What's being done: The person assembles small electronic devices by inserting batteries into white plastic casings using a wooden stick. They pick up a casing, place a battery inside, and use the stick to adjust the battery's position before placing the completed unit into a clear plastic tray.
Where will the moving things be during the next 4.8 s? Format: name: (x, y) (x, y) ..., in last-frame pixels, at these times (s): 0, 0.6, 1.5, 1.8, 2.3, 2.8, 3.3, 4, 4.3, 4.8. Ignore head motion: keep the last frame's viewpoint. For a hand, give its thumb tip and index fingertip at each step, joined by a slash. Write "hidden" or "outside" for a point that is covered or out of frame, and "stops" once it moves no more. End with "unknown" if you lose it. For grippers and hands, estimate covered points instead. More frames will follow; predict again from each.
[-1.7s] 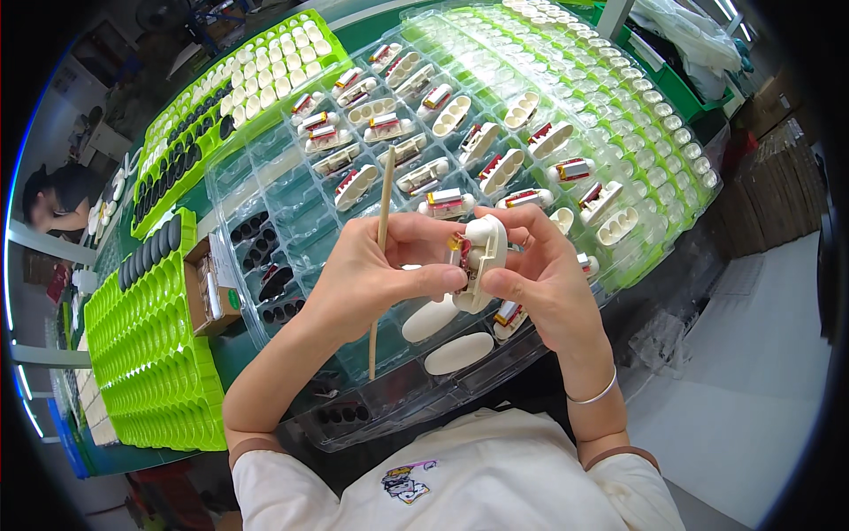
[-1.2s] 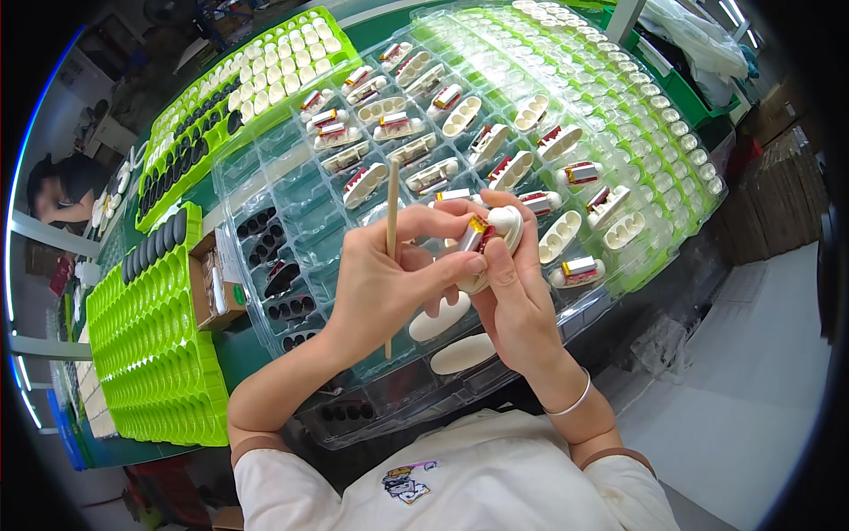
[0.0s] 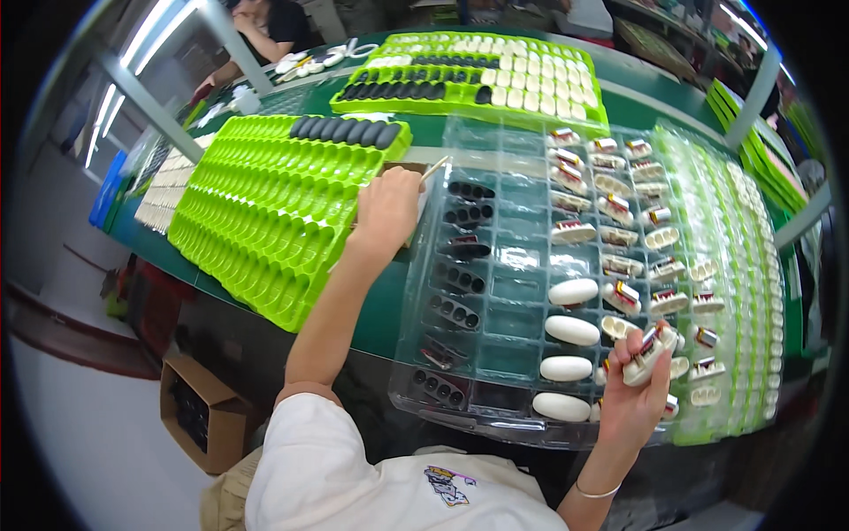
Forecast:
wooden stick: (432, 170) (402, 173) (434, 125) (505, 187) (636, 347) (621, 337) (602, 374) (627, 389) stops
white casing with battery: (649, 354) (652, 359) (651, 357) (661, 355) (668, 345) (657, 357) (653, 354) (692, 369) (695, 370) (687, 373)
left hand: (416, 194)/(413, 189) (391, 198)/(383, 195) (433, 143)/(426, 144) (618, 304)/(640, 287) (636, 371)/(642, 349) (623, 365)/(617, 356) (624, 383)/(618, 362) (610, 396)/(614, 387) (610, 398)/(619, 386) (613, 399)/(627, 382)
right hand: (675, 352)/(660, 322) (677, 353)/(662, 327) (673, 353)/(661, 328) (682, 351)/(669, 334) (677, 362)/(668, 331) (676, 358)/(671, 325) (672, 357)/(666, 323) (719, 376)/(716, 331) (721, 382)/(721, 334) (704, 384)/(705, 340)

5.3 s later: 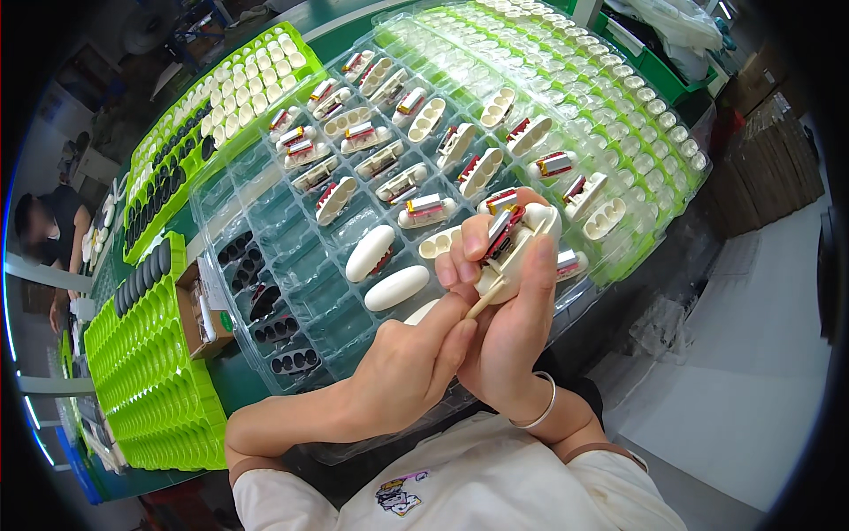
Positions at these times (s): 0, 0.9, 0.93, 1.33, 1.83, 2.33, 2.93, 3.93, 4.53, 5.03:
wooden stick: (480, 304) (481, 302) (481, 303) (376, 296) (352, 294) (336, 264) (357, 236) (357, 265) (305, 198) (285, 231)
white casing with battery: (515, 250) (515, 250) (515, 250) (491, 258) (473, 252) (473, 257) (500, 247) (513, 244) (346, 217) (345, 229)
left hand: (469, 331)/(473, 311) (470, 321)/(460, 344) (470, 321)/(460, 344) (431, 295)/(430, 274) (436, 281)/(428, 237) (437, 282)/(418, 225) (357, 259)/(368, 249) (405, 277)/(391, 236) (331, 207)/(330, 206) (328, 218)/(321, 219)
right hand: (566, 232)/(518, 186) (561, 229)/(516, 189) (561, 231)/(517, 189) (553, 255)/(501, 184) (460, 286)/(489, 207) (457, 301)/(500, 220) (518, 285)/(516, 210) (490, 283)/(540, 244) (457, 256)/(469, 180) (617, 123)/(616, 103)

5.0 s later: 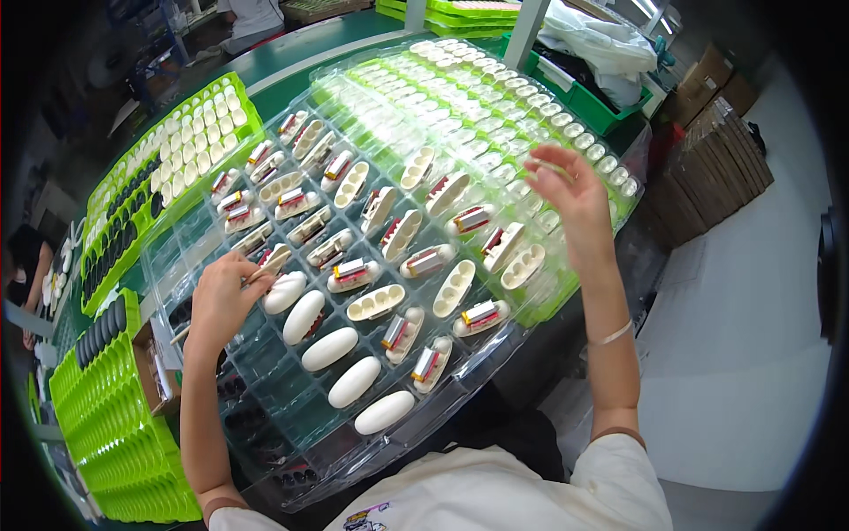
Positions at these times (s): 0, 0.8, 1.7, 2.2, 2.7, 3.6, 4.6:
wooden stick: (232, 292) (242, 290) (266, 331) (259, 340) (252, 347) (243, 390) (214, 417)
white oval case lid: hidden hidden (360, 320) (362, 344) (359, 341) (371, 375) (381, 353)
left hand: (270, 280)/(265, 280) (269, 286)/(268, 275) (329, 339)/(327, 300) (298, 340)/(324, 334) (293, 350)/(322, 352) (329, 396)/(332, 346) (318, 383)/(304, 349)
right hand: (541, 173)/(541, 153) (545, 105)/(542, 96) (392, 319)/(384, 316) (432, 339)/(385, 358) (437, 308)/(375, 342) (410, 392)/(402, 365) (394, 384)/(374, 287)

